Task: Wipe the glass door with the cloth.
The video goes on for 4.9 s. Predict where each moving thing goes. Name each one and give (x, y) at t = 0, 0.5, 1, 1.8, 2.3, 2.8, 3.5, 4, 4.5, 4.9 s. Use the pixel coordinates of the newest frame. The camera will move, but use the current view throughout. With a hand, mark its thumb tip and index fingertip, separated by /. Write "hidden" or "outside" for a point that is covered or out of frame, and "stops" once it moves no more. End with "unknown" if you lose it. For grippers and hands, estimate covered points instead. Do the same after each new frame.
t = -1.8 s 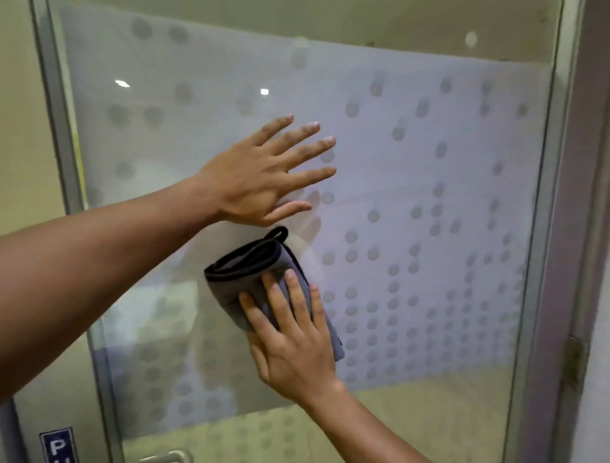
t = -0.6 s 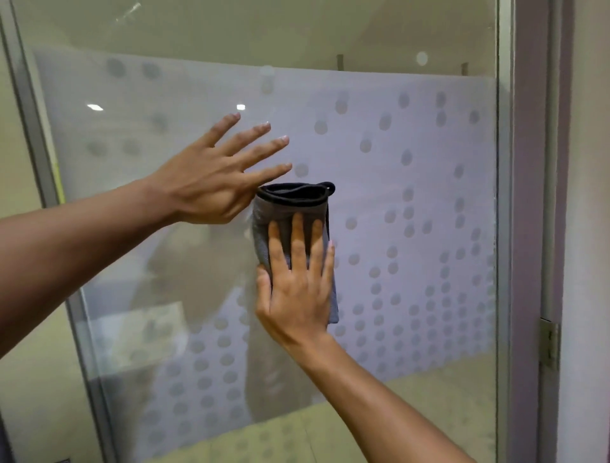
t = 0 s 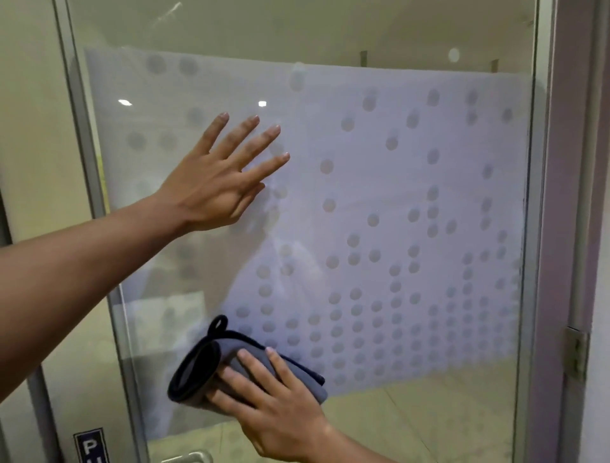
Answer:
grey cloth with black trim: (246, 374) (354, 365) (474, 399) (214, 359) (191, 349) (364, 217) (242, 321) (259, 462) outside outside
left hand: (261, 179)/(280, 149) (266, 216)/(270, 171) (268, 217)/(270, 173) (266, 216)/(269, 170) (256, 221)/(266, 177) (267, 237)/(265, 180) (263, 235)/(262, 179) (271, 259)/(267, 212) outside/(236, 399) outside
right hand: (246, 407)/(217, 378) (338, 394)/(332, 355) (451, 392)/(479, 389) (175, 381)/(193, 340) (188, 381)/(160, 352) (336, 229)/(348, 191) (242, 346)/(214, 326) outside/(238, 458) outside outside

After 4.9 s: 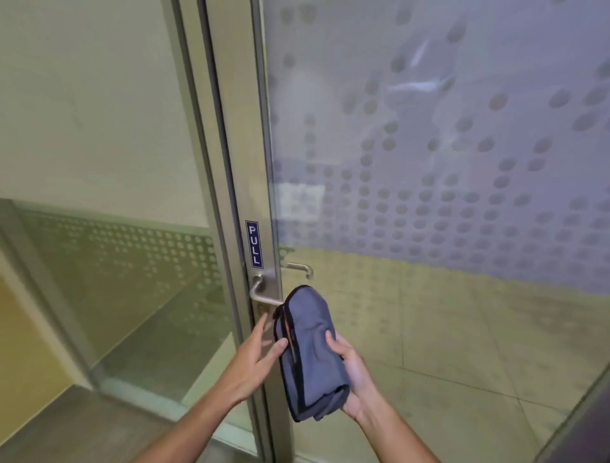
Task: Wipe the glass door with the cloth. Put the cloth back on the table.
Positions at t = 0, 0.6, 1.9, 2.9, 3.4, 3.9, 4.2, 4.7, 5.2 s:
grey cloth with black trim: (311, 353) (159, 447) outside hidden hidden hidden hidden hidden hidden
left hand: (288, 340)/(271, 312) (144, 431)/(153, 415) outside unknown
right hand: (320, 335)/(307, 327) (182, 411)/(184, 401) outside unknown

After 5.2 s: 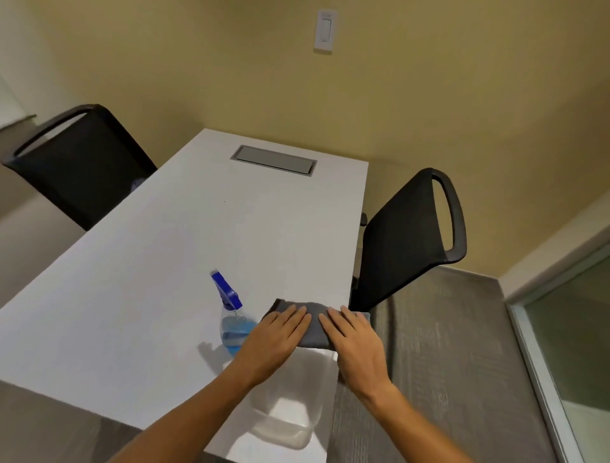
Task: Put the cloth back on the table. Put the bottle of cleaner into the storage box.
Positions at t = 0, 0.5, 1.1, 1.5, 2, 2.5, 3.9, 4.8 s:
grey cloth with black trim: (313, 325) (305, 335) (304, 330) (303, 335) (299, 336) (299, 335) (294, 345) (294, 345)
left hand: (283, 363)/(299, 321) (270, 381)/(283, 339) (275, 375)/(287, 338) (290, 351)/(300, 319) (288, 361)/(294, 329) (288, 376)/(291, 329) (288, 418)/(278, 390) (249, 380)/(249, 385)
right hand: (332, 355)/(326, 322) (323, 385)/(316, 343) (305, 355)/(310, 323) (300, 357)/(308, 325) (295, 365)/(303, 331) (290, 370)/(300, 330) (329, 422)/(326, 372) (236, 333)/(255, 293)

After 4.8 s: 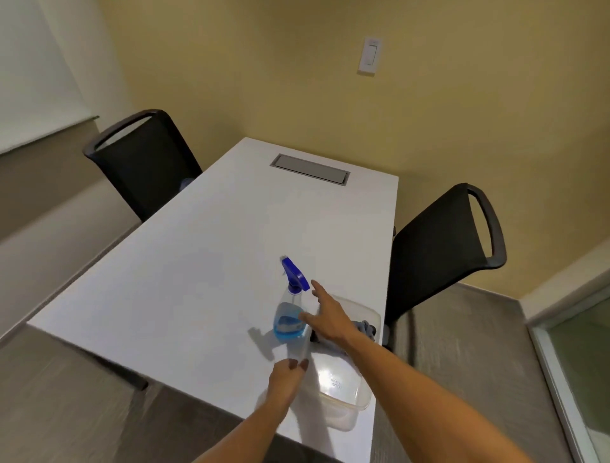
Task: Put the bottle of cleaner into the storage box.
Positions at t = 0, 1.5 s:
spray bottle of blue cleaner: (291, 307) (358, 326)
left hand: (305, 361)/(301, 366) (306, 364)/(310, 380)
right hand: (299, 315)/(312, 281) (349, 323)/(358, 320)

